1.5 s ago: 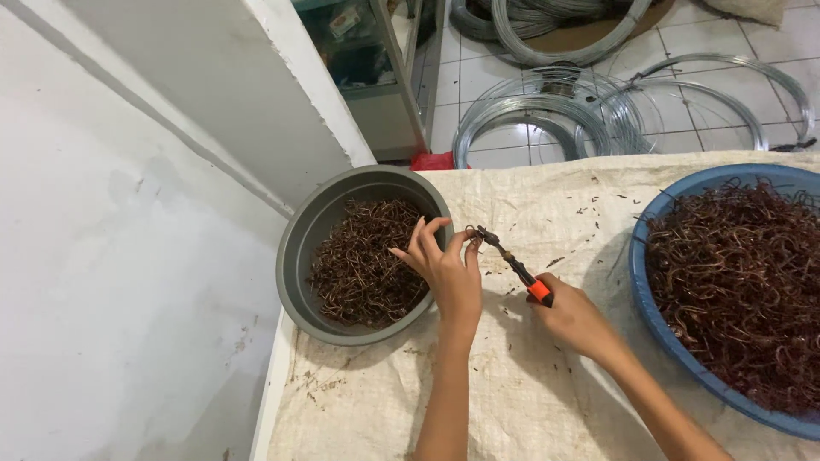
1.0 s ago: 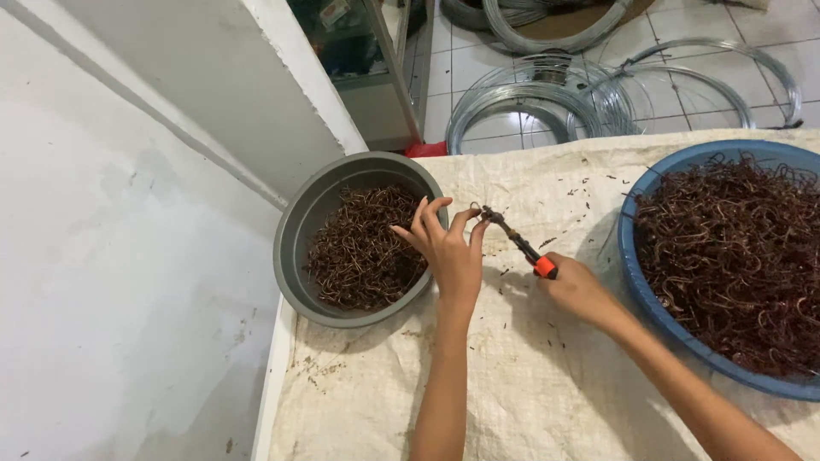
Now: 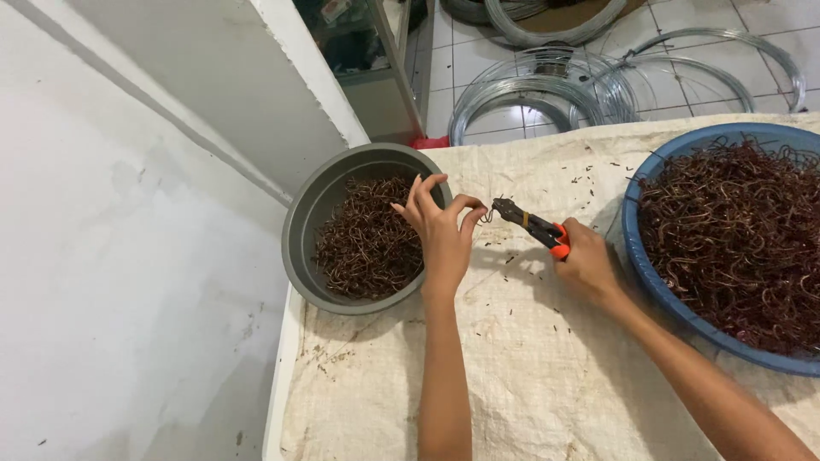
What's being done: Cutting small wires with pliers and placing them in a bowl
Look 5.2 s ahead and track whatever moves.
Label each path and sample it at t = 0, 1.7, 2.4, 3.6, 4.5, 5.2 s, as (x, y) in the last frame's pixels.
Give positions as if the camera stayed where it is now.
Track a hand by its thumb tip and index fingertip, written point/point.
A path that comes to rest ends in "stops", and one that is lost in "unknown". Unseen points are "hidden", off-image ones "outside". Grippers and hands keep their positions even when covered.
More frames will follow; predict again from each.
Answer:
black and orange cutting pliers: (542, 230) (532, 247) stops
left hand: (490, 209)/(478, 208) (490, 220)/(479, 204) (376, 254)/(358, 242) (361, 235)/(358, 237) (364, 230)/(360, 231) (354, 230)/(352, 234)
right hand: (557, 251)/(561, 241) (506, 265)/(508, 220) (405, 234)/(400, 217) (394, 238)/(388, 225) (392, 240)/(386, 223) (386, 238)/(385, 226)

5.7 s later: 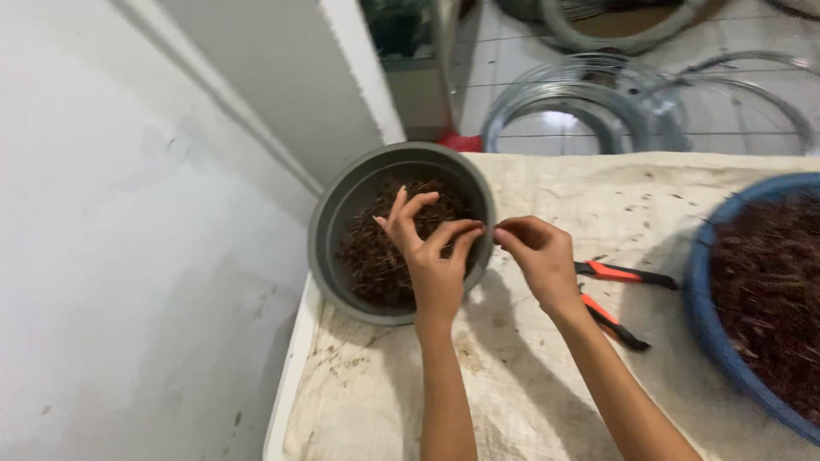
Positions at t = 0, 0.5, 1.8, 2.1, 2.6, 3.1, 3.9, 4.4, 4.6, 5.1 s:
small copper wire scrap: (488, 230) outside hidden hidden hidden hidden hidden hidden hidden hidden
left hand: (483, 225)/(475, 230) outside (408, 251)/(399, 241) (409, 241)/(403, 227) (410, 239)/(399, 228) (410, 233)/(403, 228) (418, 246)/(412, 240) (407, 236)/(406, 239) (395, 235)/(397, 239) (385, 229)/(386, 235)
right hand: (497, 232)/(501, 224) (702, 256)/(695, 240) (424, 234)/(423, 225) (422, 224)/(419, 216) (424, 224)/(423, 217) (428, 223)/(428, 213) (431, 215)/(431, 205) (427, 220)/(425, 213) (430, 219)/(428, 212) (436, 215)/(436, 209)

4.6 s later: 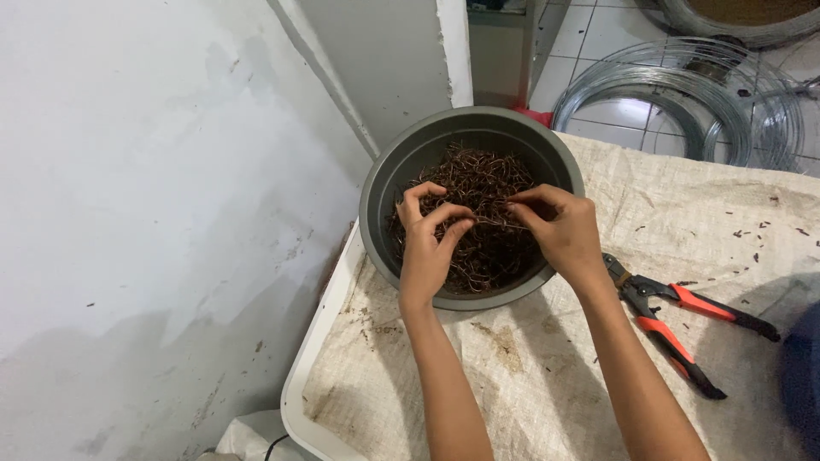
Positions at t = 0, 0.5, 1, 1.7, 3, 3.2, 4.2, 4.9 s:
small curled copper wire: (505, 209) (517, 204) (557, 196) (613, 248) (692, 291) (700, 290) hidden hidden
left hand: (470, 216)/(470, 221) (460, 208)/(458, 213) (484, 206)/(480, 210) (564, 238)/(556, 234) (693, 293)/(685, 287) (701, 288)/(692, 282) (702, 312)/(702, 293) (432, 246)/(422, 238)
right hand: (510, 205)/(509, 197) (519, 202)/(521, 195) (562, 185)/(559, 189) (619, 242)/(625, 237) (673, 332)/(695, 341) (688, 332)/(703, 337) (749, 308)/(768, 296) (492, 255)/(488, 231)

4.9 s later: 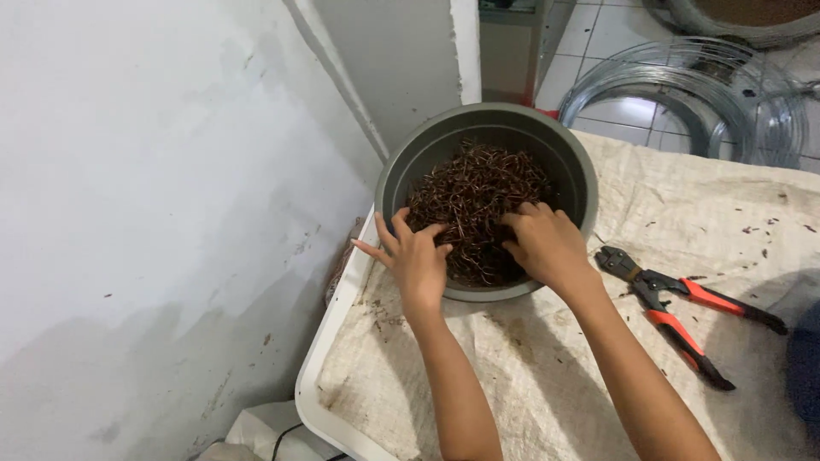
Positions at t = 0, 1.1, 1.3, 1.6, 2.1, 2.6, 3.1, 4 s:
left hand: (452, 236)/(442, 229) (455, 210)/(449, 213) (458, 203)/(453, 209) (477, 204)/(472, 210) (482, 205)/(477, 212) (470, 208)/(472, 205) (484, 214)/(480, 212) (512, 217)/(506, 213)
right hand: (509, 246)/(505, 223) (506, 235)/(504, 225) (513, 214)/(513, 208) (512, 214)/(517, 212) (504, 231)/(506, 220) (514, 216)/(520, 211) (531, 209)/(527, 198) (512, 225)/(528, 211)

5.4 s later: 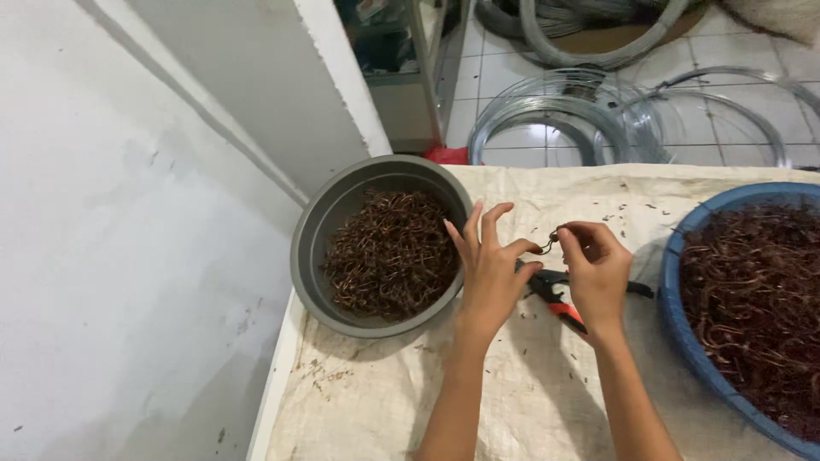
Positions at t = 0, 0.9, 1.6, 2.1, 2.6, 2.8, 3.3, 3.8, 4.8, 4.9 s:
black and orange cutting pliers: (556, 287) (556, 287) (561, 282) (562, 263) (574, 263) (572, 264) (581, 258) (578, 263) (572, 260) (571, 261)
copper wire with dark knot: (548, 242) (543, 243) (536, 244) (526, 245) (532, 247) (532, 247) (525, 243) (526, 247) (518, 245) (516, 245)
left hand: (543, 266)/(534, 252) (529, 246)/(515, 254) (518, 244)/(511, 252) (511, 247)/(506, 254) (509, 246)/(505, 253) (509, 246)/(504, 253) (501, 243)/(498, 251) (503, 243)/(499, 252) (497, 243)/(493, 253) (494, 242)/(490, 252)
right hand: (561, 231)/(562, 226) (559, 242)/(559, 235) (563, 330)/(595, 277) (568, 302)/(590, 270) (561, 309)/(565, 291) (562, 302)/(569, 268) (578, 296)/(581, 255) (579, 306)/(584, 255) (558, 284)/(565, 292) (560, 285)/(569, 286)

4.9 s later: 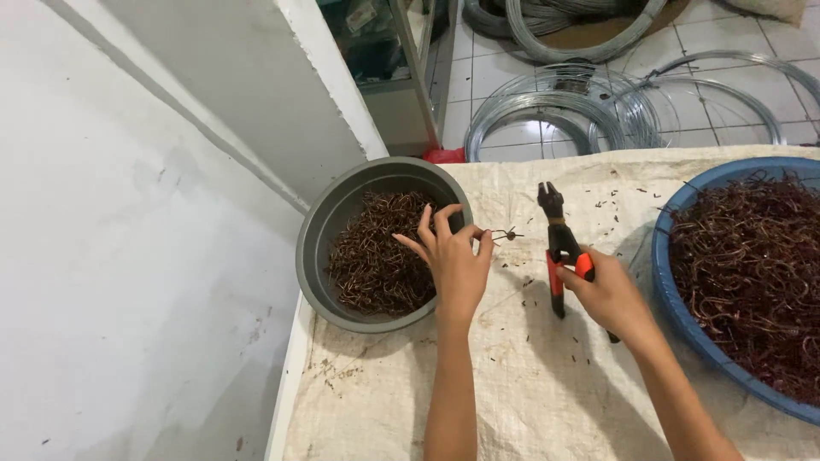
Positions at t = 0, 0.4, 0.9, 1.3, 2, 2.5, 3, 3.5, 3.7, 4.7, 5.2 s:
black and orange cutting pliers: (564, 247) (562, 252) (559, 269) (558, 261) (551, 261) (548, 264) (545, 266) (555, 265) (560, 260) (560, 255) (563, 252)
copper wire with dark knot: (509, 234) (505, 234) (505, 233) (514, 236) (504, 231) (499, 230) (495, 231) (511, 227) (517, 223) (518, 214) (517, 211)
left hand: (487, 232)/(484, 242) (485, 231)/(483, 240) (485, 231)/(480, 240) (498, 230)/(492, 240) (494, 224)/(485, 236) (487, 223)/(479, 232) (485, 219)/(476, 226) (505, 218)/(494, 226) (511, 214)/(499, 222) (511, 203)/(499, 213) (508, 205)/(501, 216)
right hand: (554, 271)/(563, 272) (569, 275)/(565, 250) (565, 303)/(563, 271) (545, 290)/(548, 294) (548, 289)/(552, 278) (555, 297)/(555, 279) (555, 296)/(552, 284) (561, 294)/(558, 282) (564, 293)/(560, 283) (564, 289)/(560, 273) (565, 286)/(563, 270)

